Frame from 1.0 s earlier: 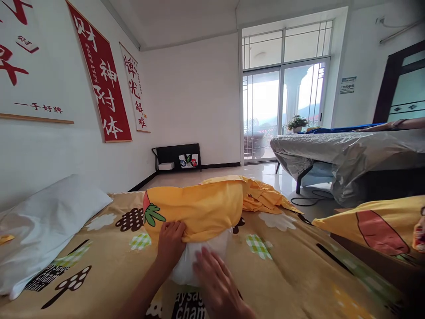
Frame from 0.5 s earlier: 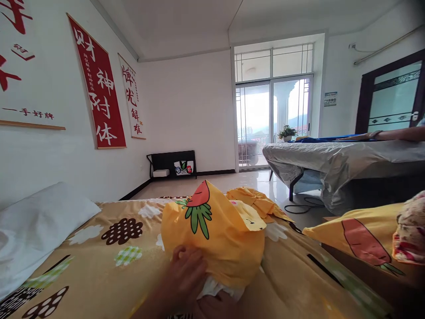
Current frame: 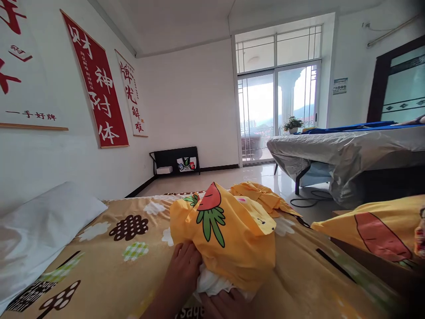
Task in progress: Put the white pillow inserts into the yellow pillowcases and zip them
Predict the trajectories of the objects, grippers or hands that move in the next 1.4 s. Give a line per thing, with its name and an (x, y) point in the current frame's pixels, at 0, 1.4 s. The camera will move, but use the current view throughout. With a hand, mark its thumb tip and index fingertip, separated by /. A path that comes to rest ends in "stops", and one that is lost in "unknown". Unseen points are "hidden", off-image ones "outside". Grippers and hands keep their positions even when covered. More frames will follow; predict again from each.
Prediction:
yellow carrot-print pillowcase: (226, 235) (224, 197)
left hand: (194, 258)/(202, 257) (199, 204)/(207, 206)

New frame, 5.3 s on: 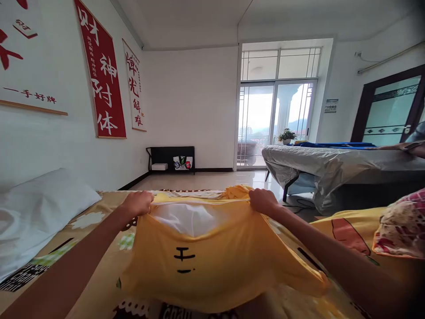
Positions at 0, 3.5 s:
yellow carrot-print pillowcase: (212, 257) (221, 208)
white pillow insert: (193, 220) (211, 285)
right hand: (250, 196)/(252, 196) (340, 150)/(341, 156)

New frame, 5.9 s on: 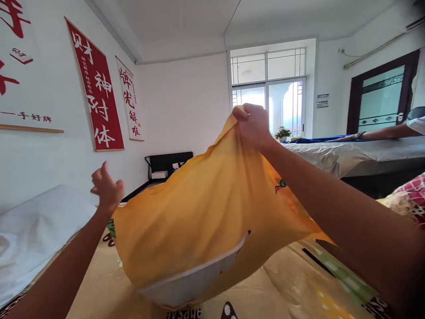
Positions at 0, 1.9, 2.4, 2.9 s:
yellow carrot-print pillowcase: (209, 217) (199, 175) (206, 114) (182, 206)
white pillow insert: (193, 279) (218, 214) (252, 180) (200, 248)
left hand: (127, 177)/(116, 161) (138, 124)/(134, 124) (130, 97)/(120, 91) (131, 111)/(116, 95)
right hand: (237, 113)/(243, 118) (261, 123)/(263, 127) unknown

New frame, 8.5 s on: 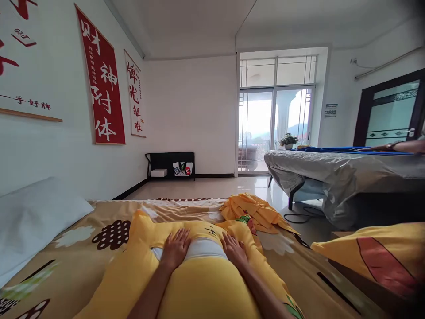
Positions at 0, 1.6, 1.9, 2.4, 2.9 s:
yellow carrot-print pillowcase: (198, 273) (185, 291) (179, 281) (185, 280) (192, 276)

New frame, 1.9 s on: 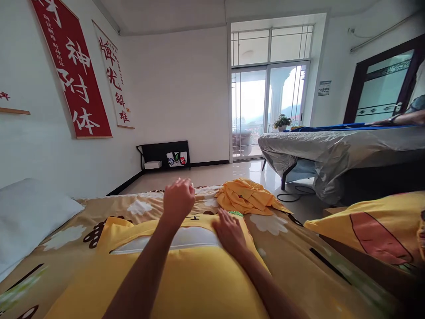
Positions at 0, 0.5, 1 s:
yellow carrot-print pillowcase: (174, 270) (182, 266) (187, 264)
left hand: (191, 194)/(190, 190) (199, 229)/(200, 224) (202, 235)/(205, 235)
right hand: (219, 219)/(219, 212) (237, 233)/(235, 227) (219, 241)/(216, 225)

